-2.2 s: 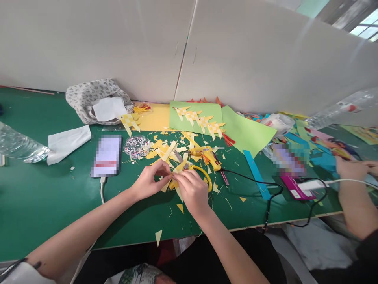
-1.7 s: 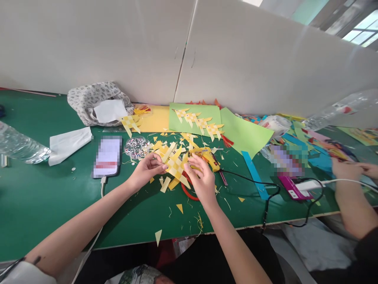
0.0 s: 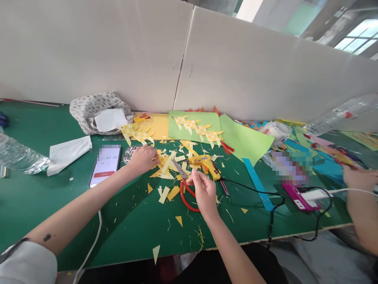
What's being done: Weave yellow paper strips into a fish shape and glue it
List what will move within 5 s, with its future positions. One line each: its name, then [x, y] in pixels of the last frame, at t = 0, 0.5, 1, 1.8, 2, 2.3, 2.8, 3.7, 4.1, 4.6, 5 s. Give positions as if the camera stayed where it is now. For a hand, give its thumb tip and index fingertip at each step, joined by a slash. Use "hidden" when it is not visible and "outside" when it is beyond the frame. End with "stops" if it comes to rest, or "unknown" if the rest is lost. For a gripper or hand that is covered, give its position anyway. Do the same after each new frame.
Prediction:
woven yellow paper piece with long strip ends: [164, 163] [165, 168] [168, 177] [158, 149] [148, 130] [145, 132] stops
yellow hot glue gun: [207, 163] [207, 163] [207, 163] [207, 163] [203, 161] [203, 162] [209, 156] [224, 159] [224, 159] [224, 159] [221, 156]
bunch of yellow paper strips: hidden hidden hidden hidden hidden hidden [164, 168] [156, 173] [153, 176] [151, 179] [148, 173]
left hand: [159, 160]/[156, 160] [154, 167]/[158, 160] [157, 177]/[156, 175] [152, 151]/[149, 146] [146, 130]/[142, 132] [147, 133]/[144, 129] [173, 175]/[171, 169] [150, 166]/[150, 174] [153, 171]/[152, 171] [156, 174]/[157, 177] [150, 168]/[151, 171]
right hand: [193, 171]/[188, 184] [182, 179]/[183, 170] [178, 182]/[172, 177] [190, 174]/[187, 170] [205, 164]/[204, 161] [203, 168]/[209, 162] [210, 162]/[220, 163] [200, 160]/[195, 158] [203, 152]/[197, 146] [166, 174]/[158, 171] [214, 159]/[218, 153]

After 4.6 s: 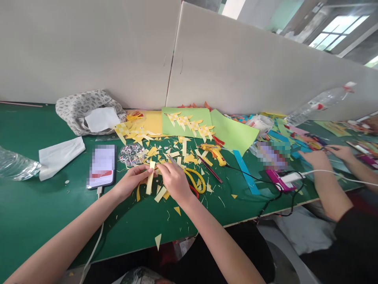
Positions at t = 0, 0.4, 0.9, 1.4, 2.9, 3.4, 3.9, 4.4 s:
red and yellow scissors: [190, 177] [190, 177] [190, 177] [190, 177] [180, 175] [192, 171] [196, 169] [198, 171]
yellow hot glue gun: [215, 152] [213, 149] [221, 147] [218, 151] stops
bunch of yellow paper strips: [149, 175] [146, 170] [147, 173] [146, 173] [142, 173] [143, 172] [144, 172] [146, 173]
left hand: [154, 170]/[154, 173] [148, 164]/[149, 167] [150, 166]/[151, 170] [150, 166]/[151, 170] [148, 165]/[146, 161] [145, 162]/[144, 158] [146, 163]/[145, 160] [147, 162]/[149, 163]
right hand: [163, 169]/[155, 167] [207, 152]/[210, 147] [225, 151]/[230, 152] [209, 152]/[210, 152] [172, 176]/[173, 164] [195, 180]/[195, 167] [198, 166]/[199, 166] [185, 144]/[184, 139]

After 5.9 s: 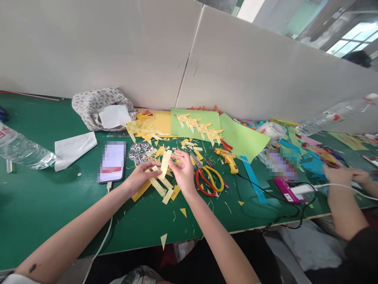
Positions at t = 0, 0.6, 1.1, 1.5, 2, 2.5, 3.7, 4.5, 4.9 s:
bunch of yellow paper strips: [158, 175] [154, 173] [155, 174] [157, 173] [157, 174] [156, 173] [143, 167] [140, 166] [136, 163]
light green paper sheet with woven fish on it: [196, 125] [196, 125] [197, 120] [195, 120] [194, 123] [194, 116] [194, 125] stops
yellow paper sheet: [157, 121] [157, 121] [157, 121] [157, 121] [157, 121] [158, 114] [156, 121] stops
left hand: [162, 171]/[162, 165] [157, 167]/[156, 162] [159, 167]/[157, 163] [160, 166]/[157, 163] [160, 166]/[157, 164] [159, 166]/[157, 164] [142, 158]/[141, 152] [138, 157]/[136, 150] [132, 154]/[129, 147]
right hand: [170, 160]/[176, 151] [203, 158]/[199, 153] [198, 134]/[193, 134] [201, 123]/[194, 124] [178, 136]/[174, 136] [180, 116]/[174, 117] [174, 193]/[168, 184] [175, 176]/[177, 165] [197, 161]/[196, 154]

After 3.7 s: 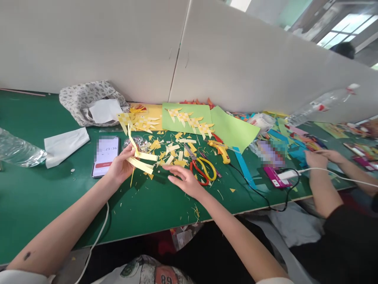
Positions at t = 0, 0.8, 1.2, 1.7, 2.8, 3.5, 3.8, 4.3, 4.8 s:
red and yellow scissors: [200, 165] [200, 165] [200, 166] [205, 159] [208, 165] stops
bunch of yellow paper strips: [138, 159] [134, 158] [130, 156] [131, 156] [120, 150] [151, 165] [156, 172] [153, 168] [153, 158]
left hand: [136, 151]/[135, 145] [131, 150]/[129, 143] [126, 147]/[122, 140] [126, 148]/[123, 141] [114, 142]/[109, 134] [152, 160]/[151, 157] [157, 160]/[164, 159] [154, 163]/[158, 154] [153, 160]/[151, 149]
right hand: [168, 183]/[162, 175] [169, 167]/[171, 157] [191, 153]/[190, 146] [203, 148]/[205, 140] [176, 155]/[172, 147] [174, 156]/[176, 141] [168, 167]/[170, 154] [169, 163]/[167, 150] [159, 154]/[158, 155]

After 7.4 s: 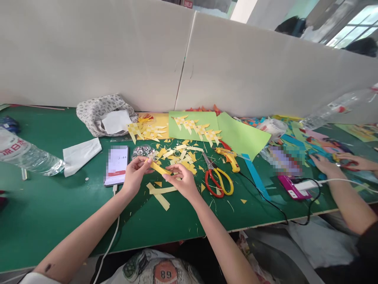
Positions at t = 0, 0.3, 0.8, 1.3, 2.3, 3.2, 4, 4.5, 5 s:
bunch of yellow paper strips: [159, 168] [160, 167] [177, 161] [174, 169] [155, 185] [156, 197] [148, 161] [148, 156] [153, 161]
light green paper sheet with woven fish on it: [194, 126] [194, 126] [194, 126] [194, 126] [194, 126] [194, 126] [194, 126] [195, 124] [200, 118]
left hand: [151, 160]/[149, 161] [152, 160]/[150, 161] [159, 175]/[156, 168] [156, 191]/[157, 185] [144, 195]/[145, 181] [152, 199]/[154, 195] [144, 158]/[145, 160] [143, 148]/[143, 142] [173, 138]/[172, 135]
right hand: [165, 175]/[168, 170] [166, 171]/[169, 168] [188, 163]/[191, 162] [172, 175]/[176, 168] [162, 188]/[156, 185] [159, 204]/[163, 198] [173, 155]/[173, 156] [176, 143]/[176, 138] [191, 123]/[193, 112]

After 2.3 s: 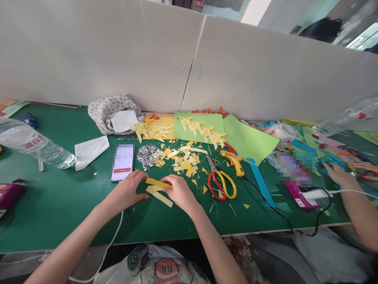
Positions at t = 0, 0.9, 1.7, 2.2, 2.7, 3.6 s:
bunch of yellow paper strips: [158, 184] [159, 195] [153, 160] [152, 155] [157, 160] [157, 160]
light green paper sheet with woven fish on it: [200, 128] [200, 128] [200, 128] [201, 126] [206, 120] [209, 119]
yellow paper sheet: [161, 125] [161, 125] [161, 125] [161, 125] [161, 125] [170, 122]
left hand: [148, 193]/[149, 180] [155, 197]/[157, 193] [149, 157]/[149, 159] [148, 147]/[148, 141] [178, 139]/[177, 136] [187, 133]/[184, 134]
right hand: [164, 187]/[159, 184] [161, 202]/[165, 197] [177, 156]/[177, 156] [180, 144]/[181, 139] [197, 125]/[199, 114] [190, 125]/[196, 122]

